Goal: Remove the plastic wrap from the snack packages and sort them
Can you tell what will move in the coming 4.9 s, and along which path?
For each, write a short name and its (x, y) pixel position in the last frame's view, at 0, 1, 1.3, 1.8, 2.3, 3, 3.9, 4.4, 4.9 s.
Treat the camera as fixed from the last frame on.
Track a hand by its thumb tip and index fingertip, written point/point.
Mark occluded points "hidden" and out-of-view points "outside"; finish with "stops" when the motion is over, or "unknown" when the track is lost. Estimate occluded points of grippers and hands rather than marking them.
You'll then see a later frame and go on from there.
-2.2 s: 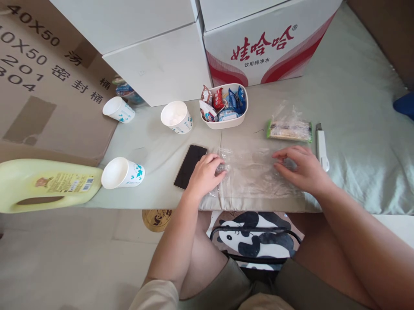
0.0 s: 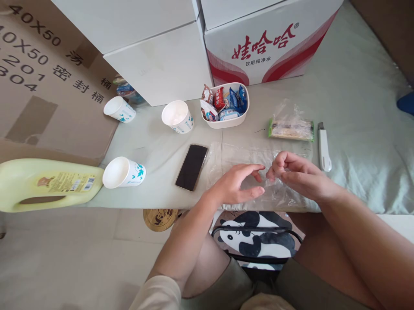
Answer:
clear plastic wrap sheet: (260, 177) (262, 178) (264, 174) (265, 172) (257, 172) (248, 170) (253, 167) (255, 166) (256, 171)
left hand: (267, 191)/(269, 169) (262, 189)/(248, 187) (248, 176)/(237, 177) (226, 173)/(213, 173) (222, 159)/(212, 158) (216, 161)/(211, 157) (218, 161)/(220, 153) (221, 161)/(222, 152) (223, 163)/(225, 150)
right hand: (281, 172)/(283, 170) (272, 166)/(274, 168) (290, 159)/(291, 160) (298, 147)/(304, 145) (285, 158)/(291, 142) (284, 166)/(279, 152) (284, 163)/(274, 159) (289, 159)/(281, 153) (296, 172)/(277, 157)

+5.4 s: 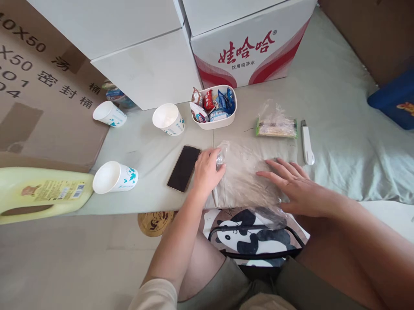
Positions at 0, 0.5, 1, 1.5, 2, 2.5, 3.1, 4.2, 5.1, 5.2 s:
clear plastic wrap sheet: (246, 177) (253, 187) (239, 174) (247, 168) (244, 168) (244, 165) (245, 167) (245, 175) (246, 166) (246, 166)
left hand: (221, 164)/(221, 150) (231, 174)/(238, 163) (212, 154)/(208, 148) (241, 168)/(239, 165) (236, 165)/(234, 162) (233, 167)/(234, 167) (233, 166)/(231, 169) (231, 170)/(227, 161) (232, 165)/(233, 162) (232, 164)/(232, 162)
right hand: (283, 195)/(259, 173) (255, 182)/(248, 155) (250, 173)/(253, 174) (251, 172)/(255, 173) (250, 172)/(253, 169) (251, 167)/(251, 165) (256, 164)/(255, 167) (262, 164)/(257, 156) (254, 161)/(261, 165) (253, 161)/(262, 166)

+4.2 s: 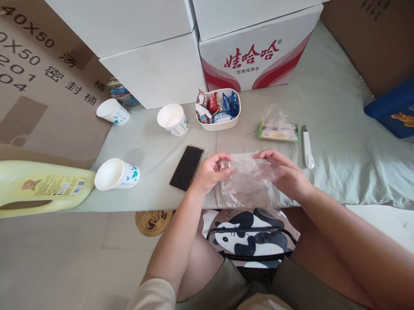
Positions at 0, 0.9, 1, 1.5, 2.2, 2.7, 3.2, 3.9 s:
clear plastic wrap sheet: (248, 176) (249, 167) (249, 167) (247, 174) (246, 167) (246, 171) (246, 171) (244, 182)
left hand: (235, 171)/(231, 162) (236, 165)/(236, 163) (236, 164)/(235, 162) (228, 161)/(228, 168) (233, 168)/(227, 163) (234, 166)/(228, 161) (232, 165)/(227, 160) (236, 173)/(235, 172)
right hand: (265, 166)/(261, 158) (257, 163)/(264, 167) (257, 163)/(265, 167) (276, 155)/(268, 170) (257, 164)/(264, 160) (256, 163)/(266, 163) (257, 163)/(265, 164) (248, 186)/(248, 175)

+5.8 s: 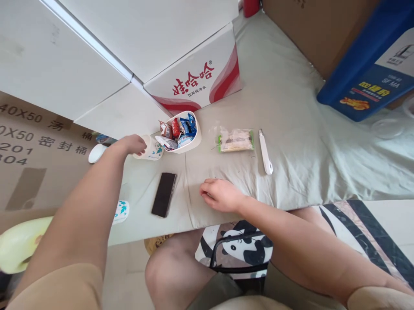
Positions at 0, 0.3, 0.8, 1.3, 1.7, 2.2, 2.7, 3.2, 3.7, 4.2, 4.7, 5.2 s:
green snack package in plastic wrap: (235, 140) (235, 140) (245, 138) (199, 155) (208, 175) (210, 171) (196, 170) (196, 167) (194, 167) (179, 168) (199, 172) (206, 187)
white utility knife: (265, 152) (265, 152) (265, 152) (265, 152) (265, 152) (265, 152) (263, 150) (211, 172) (205, 175) (209, 176) (230, 159) (232, 166)
left hand: (152, 124)/(149, 124) (195, 142)/(189, 150) (252, 150)/(248, 129) (183, 153)/(197, 144) (188, 169)/(201, 164) (195, 175)/(197, 173) (193, 174)/(189, 161) (199, 172)/(192, 160) (198, 173)/(192, 167) (177, 170)/(170, 158) (198, 177)/(193, 165) (203, 183)/(207, 171)
right hand: (204, 196)/(202, 198) (204, 199)/(203, 201) (212, 195)/(210, 195) (213, 190)/(207, 189) (205, 189)/(205, 168) (210, 184)/(207, 170) (258, 158)/(262, 146) (218, 178)/(211, 175) (215, 181)/(209, 177) (220, 180)/(214, 178) (238, 164)/(234, 159) (216, 180)/(213, 173)

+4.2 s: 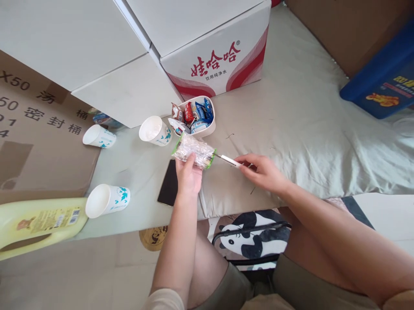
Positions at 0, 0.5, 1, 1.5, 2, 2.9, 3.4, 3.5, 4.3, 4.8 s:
green snack package in plastic wrap: (195, 152) (215, 158) (223, 174) (225, 178) (223, 177) (222, 169) (222, 169) (221, 168) (223, 168) (224, 170)
white utility knife: (230, 161) (251, 146) (260, 151) stops
left hand: (197, 151)/(186, 140) (219, 161)/(210, 150) (225, 167)/(225, 157) (221, 162)/(228, 161) (219, 160)/(225, 161) (218, 159)/(219, 152) (226, 167)/(218, 155) (227, 168)/(218, 154) (221, 167)/(218, 154) (224, 166)/(221, 154)
right hand: (240, 167)/(232, 165) (257, 152)/(252, 148) (237, 166)/(233, 159) (239, 166)/(235, 167) (239, 167)/(234, 168) (238, 174)/(237, 175) (239, 172)/(239, 177) (239, 172)/(239, 176) stops

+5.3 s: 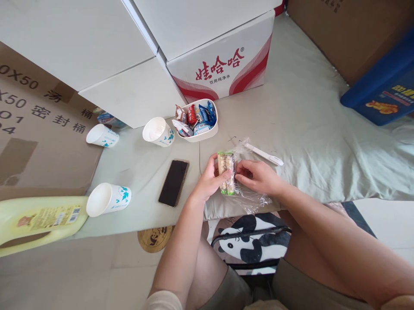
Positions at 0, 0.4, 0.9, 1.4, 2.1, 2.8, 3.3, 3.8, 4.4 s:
green snack package in plastic wrap: (227, 173) (227, 173) (227, 173) (227, 173) (227, 173) (216, 165) (219, 164) (228, 165) (231, 168)
left hand: (234, 170)/(224, 157) (235, 170)/(223, 156) (234, 169)/(225, 158) (233, 169)/(225, 157) (233, 169)/(223, 156) (219, 162)/(207, 151) (214, 157)/(208, 149) (217, 156)/(223, 155) (215, 154)/(223, 157)
right hand: (236, 177)/(240, 177) (234, 178)/(239, 178) (240, 177)/(244, 180) (235, 178)/(243, 181) (232, 182)/(242, 182) (240, 172)/(244, 177) (243, 170)/(236, 169) (234, 173)/(239, 159) (231, 176)/(229, 160)

